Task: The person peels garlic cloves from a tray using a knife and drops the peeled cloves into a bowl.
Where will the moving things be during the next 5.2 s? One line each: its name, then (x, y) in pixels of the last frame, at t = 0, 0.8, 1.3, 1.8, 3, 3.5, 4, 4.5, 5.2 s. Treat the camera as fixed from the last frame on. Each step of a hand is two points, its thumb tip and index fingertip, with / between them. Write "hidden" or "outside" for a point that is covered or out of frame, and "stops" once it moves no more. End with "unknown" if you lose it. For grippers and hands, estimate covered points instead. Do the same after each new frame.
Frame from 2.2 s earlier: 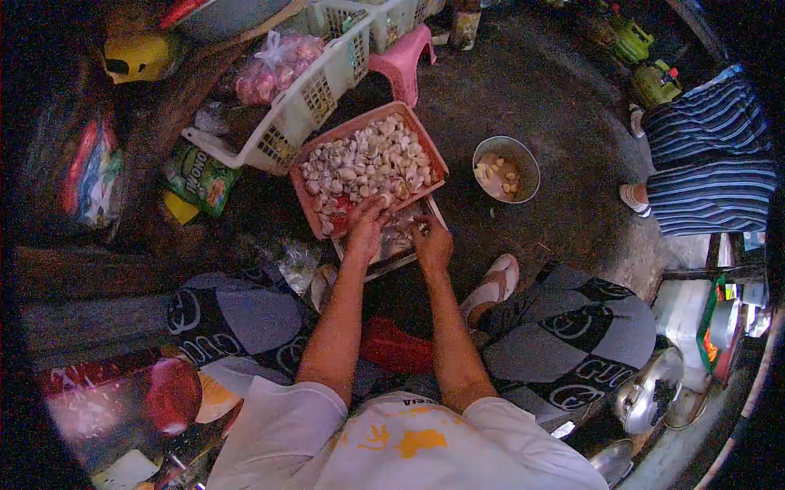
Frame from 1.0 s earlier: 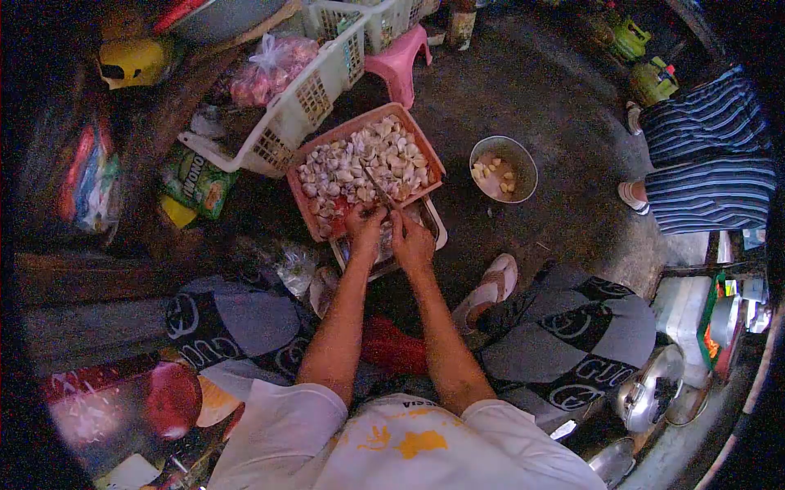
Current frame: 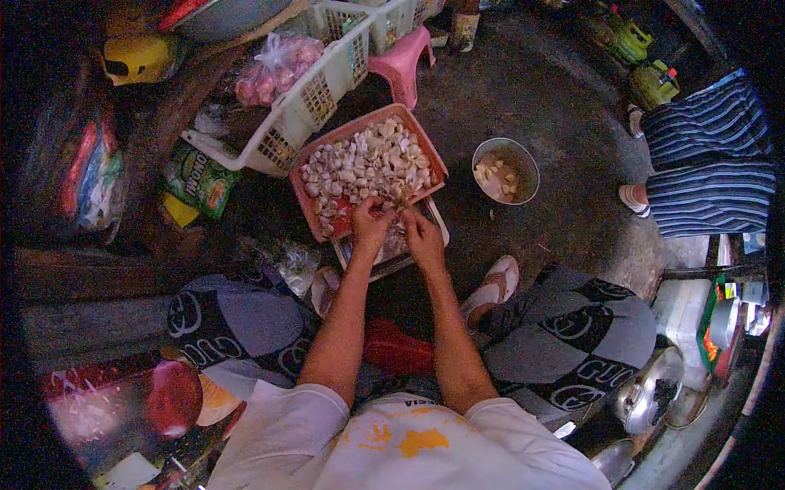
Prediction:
right hand: (405, 216)/(405, 203) (401, 220)/(401, 210) (406, 217)/(403, 220) (403, 216)/(404, 205) (406, 213)/(400, 219) (417, 209)/(406, 218) (416, 208)/(404, 216) (403, 216)/(403, 201) (417, 208)/(405, 208)

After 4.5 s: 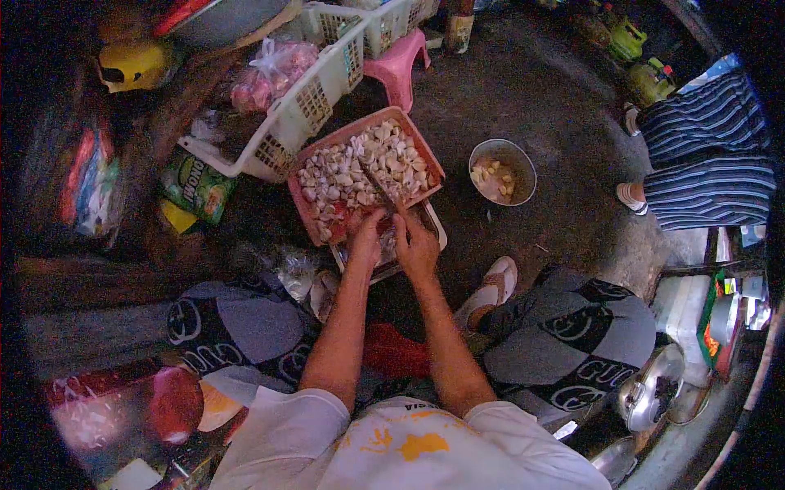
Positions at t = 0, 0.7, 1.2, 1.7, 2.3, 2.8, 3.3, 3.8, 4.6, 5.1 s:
kitchen knife with wooden handle: (392, 206) (404, 211) (401, 211) (413, 215) (412, 216) (416, 216) (428, 215) (416, 211) (442, 227) (438, 226)
garlic clove: (383, 214) (388, 204) (386, 210) (394, 208) (395, 209) (398, 209) (385, 210) (379, 210) hidden hidden
left hand: (381, 210)/(378, 206) (382, 206)/(383, 201) (386, 209)/(386, 201) (389, 209)/(390, 196) (392, 209)/(391, 202) (392, 208)/(394, 202) (377, 206)/(384, 203) (373, 208)/(377, 202) (399, 177)/(399, 174) (338, 211)/(337, 205)
right hand: (400, 219)/(400, 204) (414, 211)/(402, 211) (410, 216)/(404, 212) (425, 209)/(412, 218) (423, 210)/(413, 215) (427, 211)/(414, 212) (438, 208)/(423, 217) (414, 229)/(422, 224) (440, 239)/(441, 243) (430, 234)/(435, 235)

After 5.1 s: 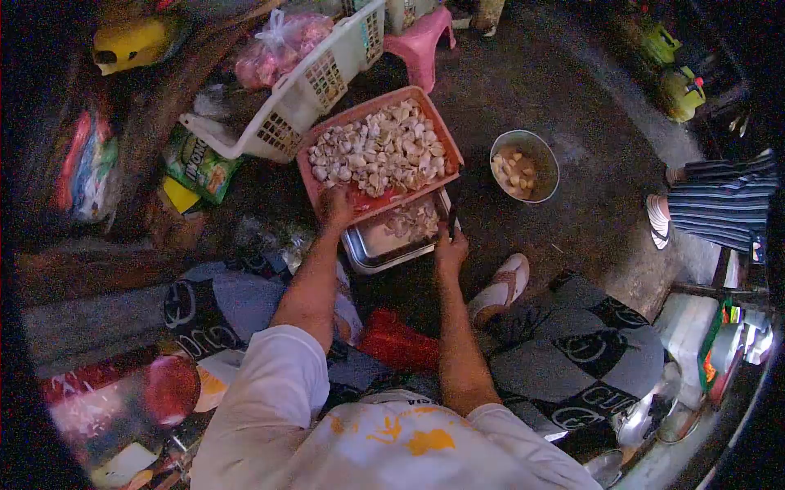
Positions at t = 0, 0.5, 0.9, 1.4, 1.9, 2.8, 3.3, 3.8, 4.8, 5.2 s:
kitchen knife with wooden handle: (453, 217) (424, 202) (405, 203) (406, 205) (419, 214) (427, 206) (413, 206) (421, 213) (443, 219) (442, 222)
garlic clove: hidden (391, 197) (391, 207) (391, 208) (402, 207) (387, 197) (400, 206) (406, 204) (439, 188) hidden
left hand: (349, 192)/(348, 185) (394, 190)/(393, 187) (390, 200)/(392, 197) (391, 204)/(391, 202) (406, 208)/(404, 201) (386, 200)/(385, 196) (397, 207)/(398, 201) (397, 206)/(402, 200) (438, 191)/(436, 181) (390, 172)/(389, 165)
right hand: (444, 224)/(449, 225) (426, 207)/(422, 202) (415, 215)/(409, 209) (407, 217)/(407, 204) (430, 209)/(419, 212) (430, 216)/(431, 214) (422, 215)/(415, 222) (430, 213)/(418, 217) (448, 223)/(445, 218) (448, 224)/(440, 226)

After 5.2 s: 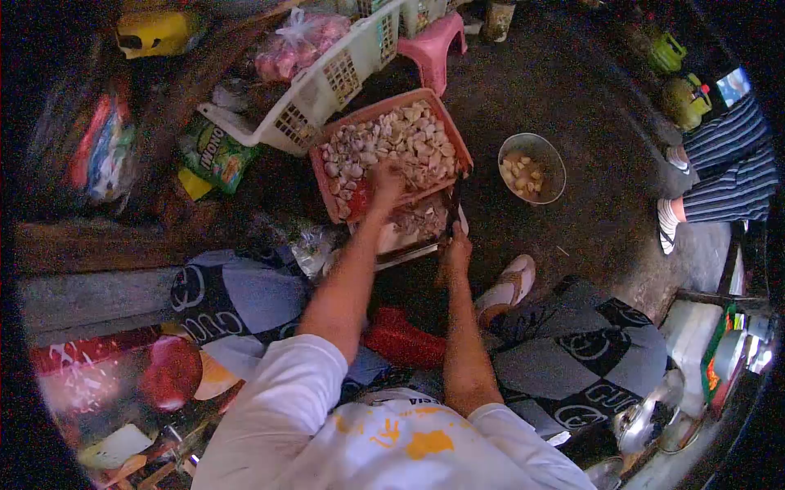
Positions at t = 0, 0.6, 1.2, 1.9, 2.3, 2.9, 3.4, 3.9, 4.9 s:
kitchen knife with wooden handle: (450, 220) (439, 214) (412, 193) (413, 194) (410, 197) (422, 199) (427, 200) (439, 203) (422, 200)
left hand: (401, 170)/(400, 163) (362, 190)/(360, 188) (399, 190)/(399, 186) (401, 193)/(399, 189) (404, 195)/(398, 194) (413, 205)/(410, 188) (415, 212)/(413, 193) (405, 195)/(402, 185) (406, 197)/(403, 190)
right hand: (456, 222)/(448, 225) (437, 224)/(441, 220) (420, 201)/(414, 203) (416, 206)/(411, 206) (415, 204)/(409, 203) (430, 200)/(424, 202) (435, 201)/(429, 205) (436, 211)/(443, 206) (421, 207)/(423, 198)

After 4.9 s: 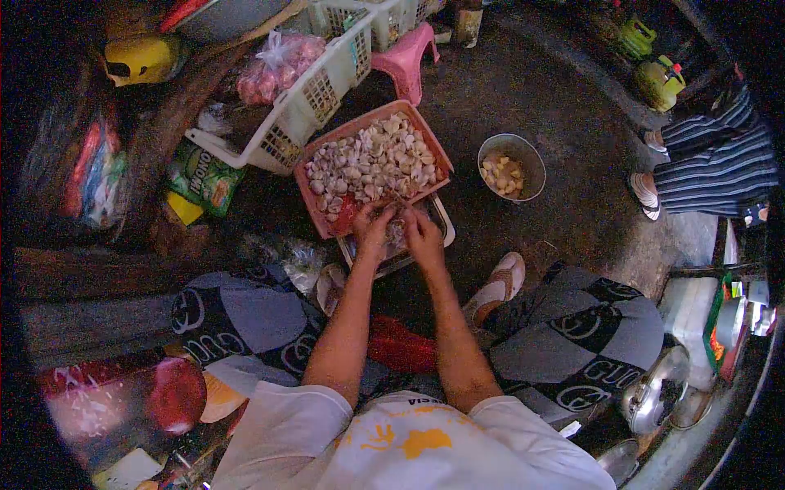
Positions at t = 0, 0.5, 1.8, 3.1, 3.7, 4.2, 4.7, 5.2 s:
kitchen knife with wooden handle: (406, 208) (403, 210) (410, 214) (402, 211) (407, 214) (416, 218) (419, 215) (439, 220)
left hand: (391, 207)/(387, 200) (388, 207)/(391, 201) (388, 211)/(389, 206) (389, 208)/(387, 204) (391, 208)/(392, 204) (394, 210)/(395, 203) (397, 209)/(397, 207) (404, 200)/(407, 196)
right hand: (406, 214)/(407, 206) (410, 214)/(405, 212) (419, 211)/(408, 217) (409, 215)/(405, 210) (415, 215)/(406, 217) (426, 212)/(415, 222) (429, 211)/(418, 221) (447, 217)/(438, 217)

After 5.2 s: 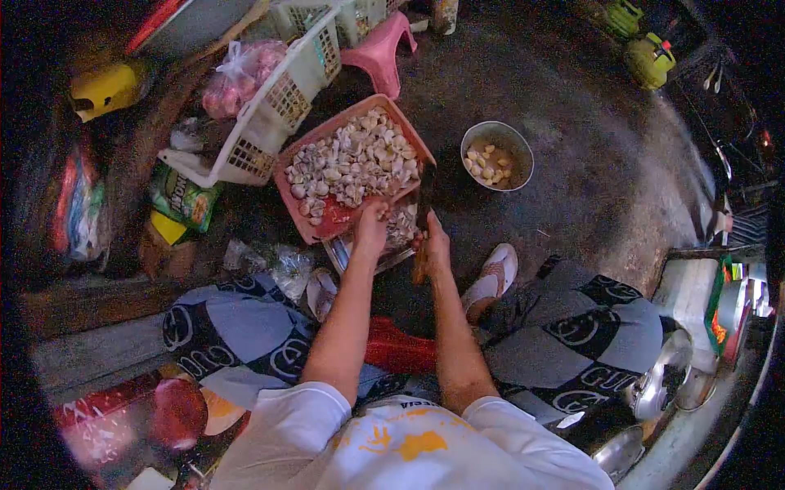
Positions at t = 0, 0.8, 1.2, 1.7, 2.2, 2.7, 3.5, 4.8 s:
kitchen knife with wooden handle: (423, 217) (410, 213) (403, 210) (380, 201) (380, 202) (380, 206) (394, 208) (387, 210)
garlic clove: hidden hidden hidden (360, 202) (363, 208) (362, 211) (384, 205) (374, 207)
left hand: (385, 199)/(388, 195) (324, 205)/(319, 200) (328, 199)/(324, 194) (359, 199)/(361, 191) (360, 203)/(361, 198) (363, 208)/(362, 200) (384, 215)/(378, 203) (367, 208)/(368, 204)
right hand: (431, 214)/(423, 213) (408, 225)/(414, 219) (402, 225)/(411, 219) (390, 209)/(382, 208) (388, 211)/(384, 212) (383, 215)/(384, 211) (404, 206)/(396, 214) (396, 210)/(388, 219)

